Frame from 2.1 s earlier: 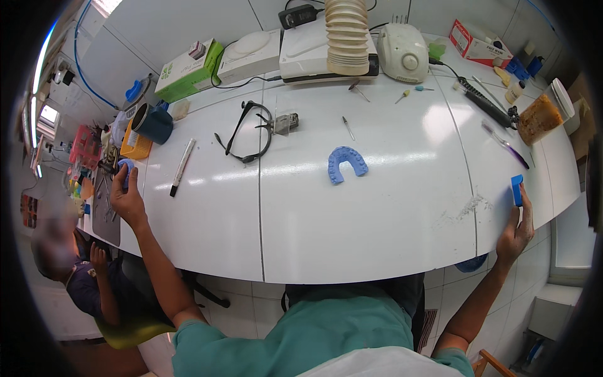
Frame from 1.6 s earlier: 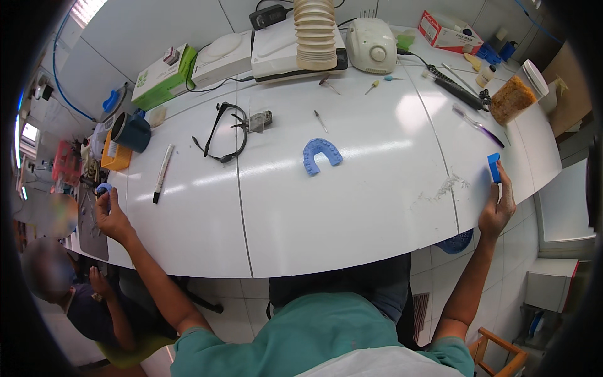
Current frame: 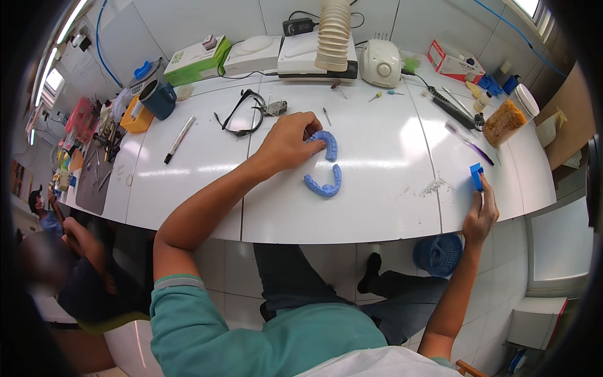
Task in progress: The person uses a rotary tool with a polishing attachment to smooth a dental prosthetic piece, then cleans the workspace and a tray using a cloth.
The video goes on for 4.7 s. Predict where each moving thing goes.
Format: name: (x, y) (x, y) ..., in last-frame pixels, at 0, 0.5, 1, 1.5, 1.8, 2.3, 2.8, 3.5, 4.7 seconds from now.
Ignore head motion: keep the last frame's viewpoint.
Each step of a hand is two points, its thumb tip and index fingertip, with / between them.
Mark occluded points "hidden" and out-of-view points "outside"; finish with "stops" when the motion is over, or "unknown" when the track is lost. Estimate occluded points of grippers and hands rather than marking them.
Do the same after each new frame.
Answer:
blue dental arch model (wider): (326, 141) (340, 150) (344, 149) (342, 148) (341, 148) (340, 148) (329, 148) (327, 145) (326, 145)
small blue mold tray: (477, 176) (488, 182) (491, 182) (490, 182) (490, 183) (490, 181) (483, 180) (450, 156) (430, 196)
left hand: (320, 145)/(318, 128) (326, 162)/(329, 138) (331, 167)/(333, 144) (330, 168)/(333, 145) (330, 170)/(334, 147) (331, 170)/(334, 147) (321, 169)/(329, 144) (316, 154)/(325, 134) (300, 153)/(303, 126)
right hand: (480, 194)/(480, 175) (487, 199)/(489, 181) (490, 197)/(493, 184) (490, 199)/(493, 186) (490, 199)/(492, 186) (490, 198)/(493, 185) (484, 197)/(485, 179) (455, 164)/(450, 153) (451, 206)/(432, 212)

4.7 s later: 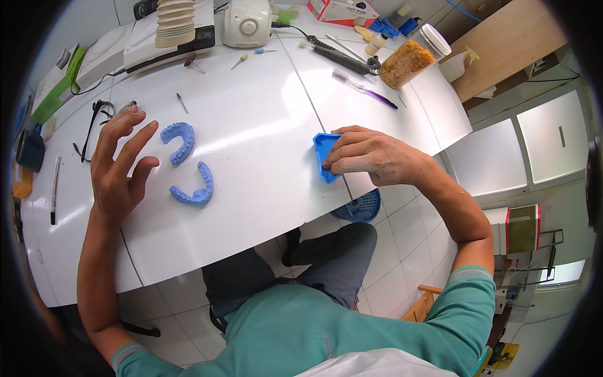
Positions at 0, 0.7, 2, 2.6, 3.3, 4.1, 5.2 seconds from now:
small blue mold tray: (328, 156) (324, 104) (343, 123) (269, 204) (361, 122) (425, 170) (369, 121)
left hand: (157, 161)/(153, 125) (155, 152)/(152, 118) (147, 150)/(149, 125) (139, 145)/(137, 116) (144, 143)/(145, 119) (422, 184)/(435, 158) (358, 134)/(365, 116)
right hand: (356, 162)/(334, 175) (348, 114)/(326, 112) (364, 134)/(342, 131) (308, 220)/(287, 226) (377, 131)/(359, 129) (418, 174)/(435, 163) (357, 218)/(356, 221)

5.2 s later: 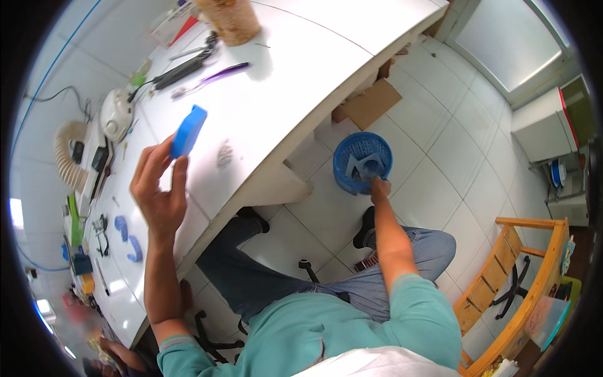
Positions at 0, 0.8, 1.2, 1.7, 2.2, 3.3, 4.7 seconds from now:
small blue mold tray: (188, 132) (211, 124) (211, 132) (216, 132) (243, 120) (320, 195) (341, 186)
blue lined waste basket: (363, 163) (344, 186) (343, 182) (342, 178) (343, 177) (344, 181) (370, 174)
left hand: (182, 156)/(176, 135) (200, 147)/(197, 154) (208, 146)/(202, 161) (218, 144)/(216, 153) (254, 134)/(240, 145) (318, 236)/(314, 231) (337, 216)/(337, 214)
right hand: (376, 176)/(380, 177) (394, 177)/(385, 180) (387, 181)/(377, 182) (388, 180)/(376, 182) (387, 179)/(375, 182) (386, 186)/(377, 184) (401, 189)/(394, 185)

